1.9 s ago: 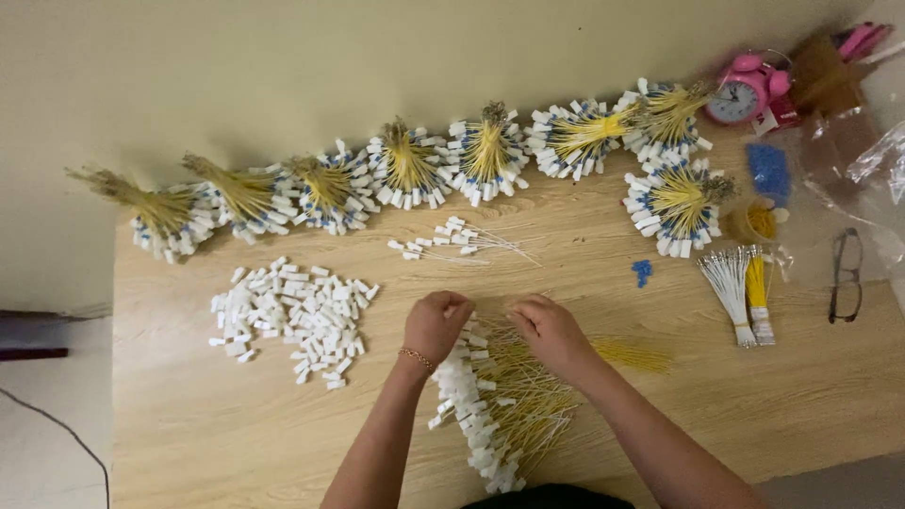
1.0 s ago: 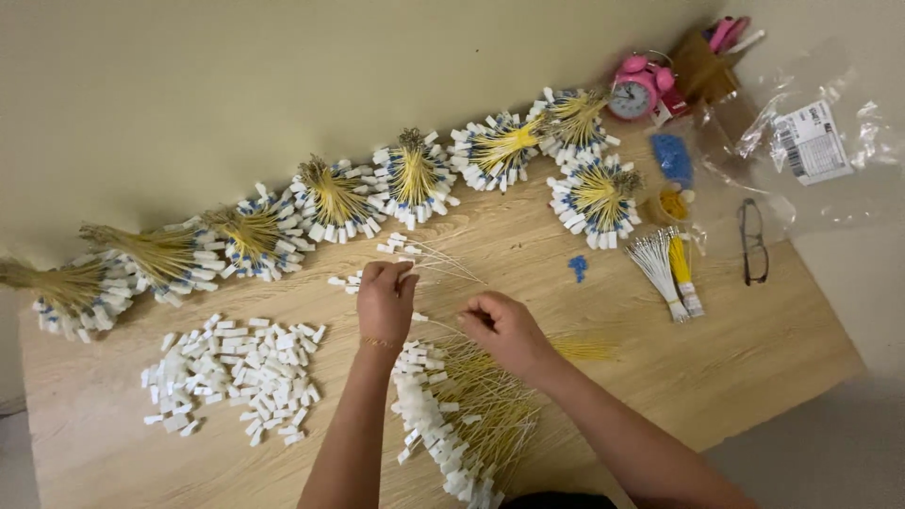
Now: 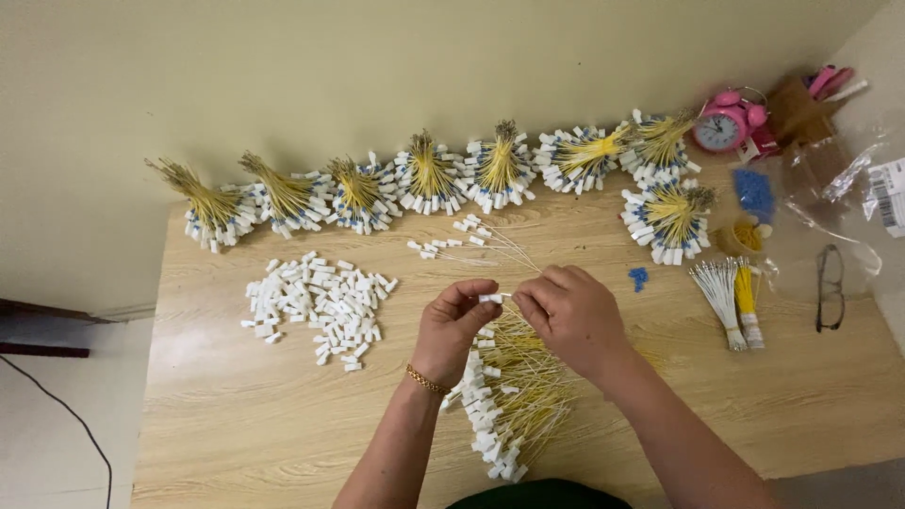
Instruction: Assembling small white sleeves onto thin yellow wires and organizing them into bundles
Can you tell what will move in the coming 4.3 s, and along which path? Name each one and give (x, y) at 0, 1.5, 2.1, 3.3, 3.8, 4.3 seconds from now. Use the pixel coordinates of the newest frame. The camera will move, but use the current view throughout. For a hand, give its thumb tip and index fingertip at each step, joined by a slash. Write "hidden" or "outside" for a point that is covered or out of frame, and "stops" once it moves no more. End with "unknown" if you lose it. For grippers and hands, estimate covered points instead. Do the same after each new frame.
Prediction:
small bunch of yellow wires: (648, 359) (648, 359) (648, 359) (622, 299) (555, 299) (538, 302)
single yellow wire: (511, 296) (505, 315) hidden hidden hidden hidden
white sleeve with wire: (491, 298) (492, 319) (488, 303) (488, 303) hidden hidden
white sleeve with wire: hidden hidden (468, 227) (471, 282) (517, 303) (506, 309)
left hand: (495, 305)/(491, 284) (494, 322)/(495, 306) (479, 245)/(483, 236) (467, 281)/(474, 271) (520, 308)/(521, 299) (503, 311)/(508, 312)
right hand: (518, 297)/(520, 297) (506, 315)/(509, 321) (555, 308)/(548, 301) (622, 301)/(620, 297) (552, 311)/(553, 307) (524, 312)/(525, 315)

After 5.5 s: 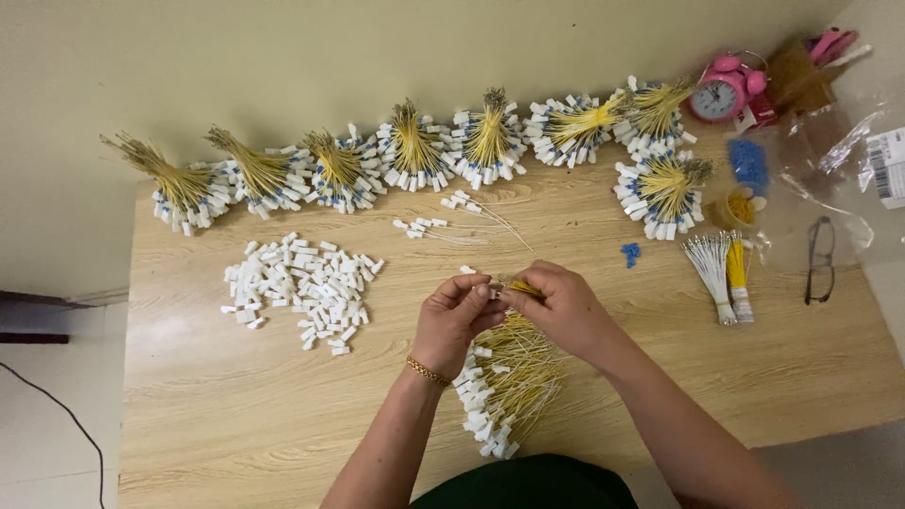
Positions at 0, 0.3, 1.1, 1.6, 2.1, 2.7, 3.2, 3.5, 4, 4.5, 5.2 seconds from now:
small bunch of yellow wires: (522, 287) (519, 285) (501, 288) (520, 251) (520, 272) (521, 285) (515, 286) (506, 284) (507, 280) (502, 283) hidden
white sleeve with wire: (493, 293) (497, 294) (474, 278) (474, 278) hidden hidden hidden hidden hidden hidden hidden
white sleeve with wire: (399, 223) (399, 223) (400, 220) (396, 236) (478, 281) (485, 292) (486, 291) (484, 289) (484, 285) (484, 289) (477, 296)
left hand: (484, 288)/(487, 280) (489, 291)/(491, 286) (401, 234)/(408, 226) (403, 244)/(401, 234) (472, 283)/(478, 272) (478, 293)/(480, 277) (480, 291)/(482, 275) (477, 289)/(479, 273) (476, 284)/(478, 268) (479, 288)/(481, 273) (447, 268)/(450, 257)
right hand: (504, 292)/(510, 292) (511, 294)/(513, 296) (503, 293)/(502, 295) (508, 259)/(505, 253) (504, 278)/(502, 274) (503, 294)/(506, 289) (510, 293)/(508, 295) (504, 294)/(504, 290) (501, 287)/(500, 282) (496, 289)/(495, 287) (499, 300)/(507, 308)

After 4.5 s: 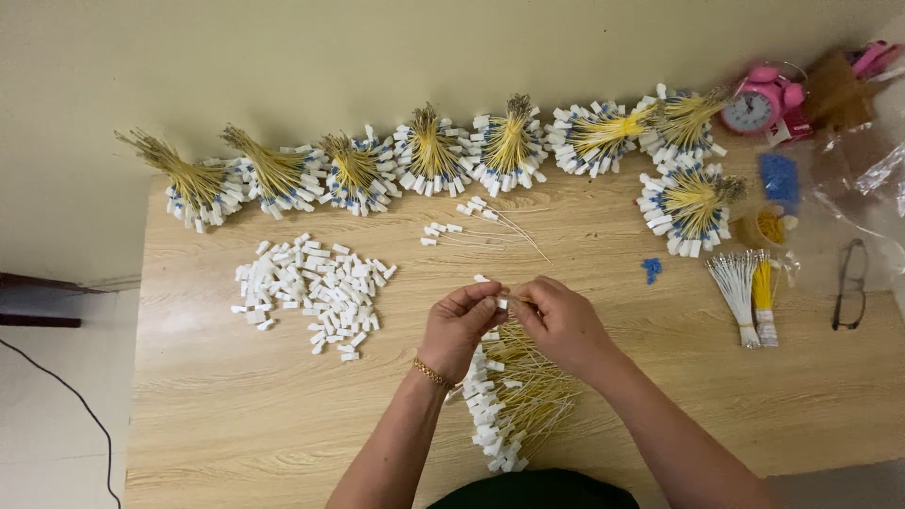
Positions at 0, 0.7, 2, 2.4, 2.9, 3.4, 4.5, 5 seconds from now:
small bunch of yellow wires: (520, 300) hidden (535, 295) (534, 302) (541, 299) (525, 293) (531, 298) (527, 271)
white sleeve with wire: (430, 230) (430, 230) (507, 299) (503, 302) (502, 301) (502, 301) (497, 285) hidden
white sleeve with wire: (428, 242) (428, 242) (428, 242) (428, 242) (428, 242) (428, 242) (434, 234) (463, 258)
left hand: (495, 301)/(497, 286) (462, 278)/(465, 266) (506, 296)/(507, 297) (503, 299)/(504, 301) (492, 302)/(500, 288) (491, 301)/(499, 289) (434, 248)/(430, 234) (469, 267)/(469, 259)
right hand: (513, 305)/(512, 302) (515, 314)/(522, 322) (523, 300)/(522, 301) (515, 311)/(519, 303) (530, 299)/(533, 297) (525, 302)/(523, 303) (530, 295)/(526, 302) (528, 280)/(523, 282)

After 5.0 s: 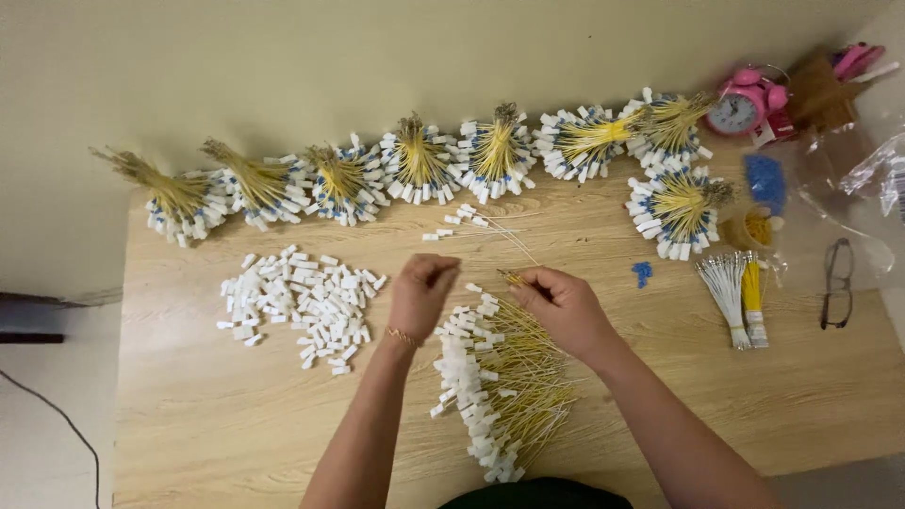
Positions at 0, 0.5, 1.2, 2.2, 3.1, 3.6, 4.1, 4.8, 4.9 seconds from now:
small bunch of yellow wires: (518, 280) (526, 301) (539, 301) (525, 306) (531, 269) (536, 271) (526, 307) stops
white sleeve with wire: (452, 267) (497, 310) (497, 306) (505, 313) (458, 289) (458, 289) hidden hidden hidden
white sleeve with wire: (430, 236) (430, 236) (430, 236) (430, 236) (431, 234) (437, 261) (479, 312) (501, 320) (501, 320)
left hand: (459, 276)/(459, 268) (497, 298)/(495, 299) (493, 308)/(495, 293) (498, 314)/(502, 304) (433, 244)/(426, 225) (445, 269)/(440, 255) (477, 311)/(481, 291) (488, 317)/(490, 302) (488, 316)/(490, 302)
right hand: (518, 290)/(514, 292) (522, 311)/(514, 309) (531, 307)/(531, 303) (523, 311)/(521, 318) (525, 273)/(521, 270) (517, 275)/(515, 271) (514, 314)/(512, 317) (521, 322)/(522, 325) (522, 321)/(522, 325)

